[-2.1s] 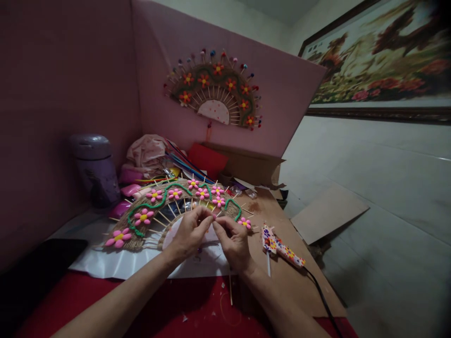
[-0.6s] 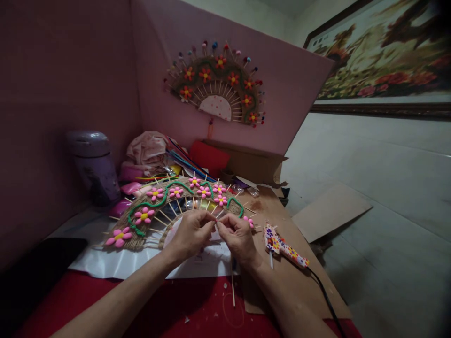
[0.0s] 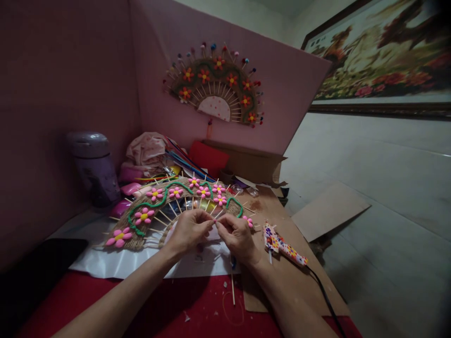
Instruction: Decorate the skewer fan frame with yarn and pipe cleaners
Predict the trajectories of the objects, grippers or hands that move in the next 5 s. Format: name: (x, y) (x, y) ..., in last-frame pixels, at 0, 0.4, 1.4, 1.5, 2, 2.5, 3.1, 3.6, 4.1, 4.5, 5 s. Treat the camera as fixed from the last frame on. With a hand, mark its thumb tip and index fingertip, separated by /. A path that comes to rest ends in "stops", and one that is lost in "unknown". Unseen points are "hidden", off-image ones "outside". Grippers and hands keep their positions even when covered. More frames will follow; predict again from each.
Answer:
left hand: (216, 221)/(215, 224) (216, 216)/(209, 221) (218, 219)/(215, 221) (218, 220)/(217, 221) (218, 221)/(218, 224) (216, 228)/(214, 232) (216, 225)/(218, 231) (214, 225)/(213, 234) (211, 228)/(212, 237) (216, 221)/(213, 227) (214, 230)/(215, 234)

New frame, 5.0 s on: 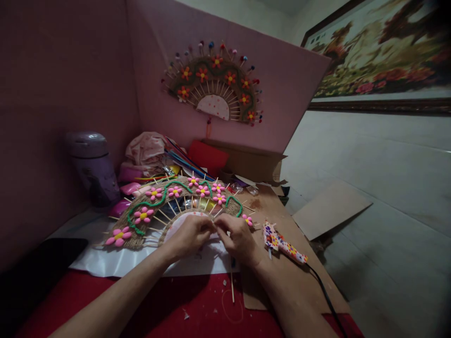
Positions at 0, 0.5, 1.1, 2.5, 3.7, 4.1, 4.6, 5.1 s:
left hand: (213, 229)/(214, 232) (220, 218)/(213, 222) (217, 217)/(217, 222) (217, 217)/(214, 220) (218, 219)/(212, 225) (218, 218)/(216, 220) stops

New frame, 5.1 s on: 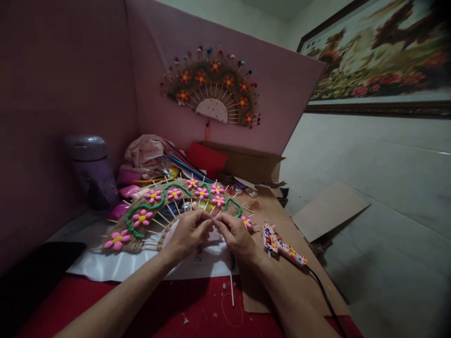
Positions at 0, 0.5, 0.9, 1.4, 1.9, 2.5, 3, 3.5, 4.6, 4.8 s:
small pink craft ornament: (214, 221) (212, 226) (212, 233) (212, 230) (213, 224) (211, 219) (213, 227) (210, 219) (211, 223) (213, 221)
left hand: (214, 220)/(213, 224) (212, 228)/(211, 238) (214, 234)/(209, 243) (209, 232)/(208, 241) (215, 225)/(214, 230) (213, 216)/(211, 224) (216, 228)/(213, 233) (211, 218)/(209, 229) (211, 221)/(212, 225) (214, 219)/(212, 222)
right hand: (215, 222)/(214, 229) (215, 229)/(215, 236) (215, 236)/(218, 242) (215, 232)/(218, 239) (215, 227)/(215, 235) (216, 227)/(212, 232) (215, 224)/(216, 229) (214, 226)/(207, 224) (214, 225)/(211, 228) (215, 223)/(213, 229)

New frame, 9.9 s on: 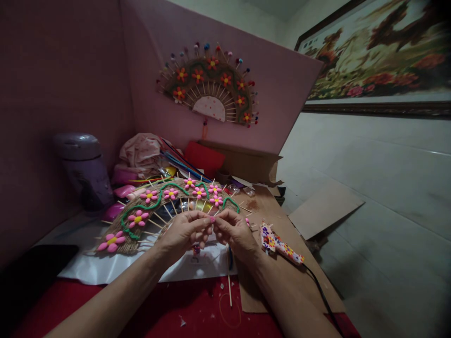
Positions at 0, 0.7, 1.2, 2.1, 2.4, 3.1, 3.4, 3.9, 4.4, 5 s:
left hand: (213, 219)/(212, 224) (214, 225)/(212, 231) (214, 227)/(212, 231) (213, 222)/(211, 228) (215, 223)/(212, 230) (213, 221)/(212, 225) (211, 221)/(211, 226) (210, 224)/(211, 227) (209, 227)/(207, 238) (212, 223)/(212, 228)
right hand: (216, 219)/(218, 223) (217, 225)/(220, 226) (215, 227)/(220, 228) (213, 222)/(217, 226) (212, 222)/(216, 227) (212, 222)/(208, 222) (212, 222)/(207, 224) (213, 223)/(207, 226) (212, 228)/(214, 236) (214, 222)/(216, 229)

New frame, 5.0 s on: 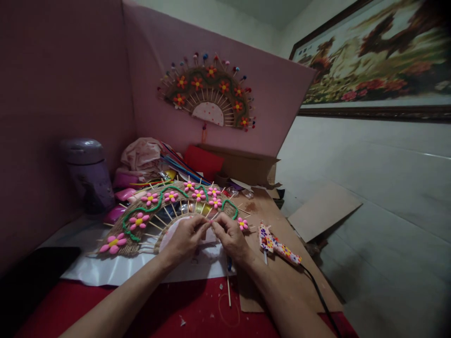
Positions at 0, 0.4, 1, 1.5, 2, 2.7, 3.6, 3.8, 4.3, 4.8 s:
flower-patterned hot glue gun: (276, 246) (276, 246) (276, 246) (276, 246) (276, 246) (276, 246) (286, 234) (287, 234) (249, 249) (248, 250)
small pink craft ornament: (211, 222) (213, 219) (210, 223) (210, 224) (211, 225) (208, 222) (209, 221) (212, 223) (215, 229) (216, 231)
left hand: (211, 224)/(212, 229) (214, 221)/(213, 219) (214, 225)/(208, 234) (214, 226)/(206, 233) (213, 227)/(208, 233) (211, 224)/(209, 228) (211, 222)/(210, 223) (214, 224)/(212, 228) (217, 232)/(213, 235) (219, 232)/(214, 237)
right hand: (213, 222)/(216, 230) (214, 217)/(214, 228) (212, 226)/(208, 225) (214, 228)/(209, 225) (213, 226)/(211, 228) (213, 222)/(207, 219) (277, 240)/(272, 230) (278, 239)/(275, 249) (239, 259)/(236, 269) (238, 258)/(240, 279)

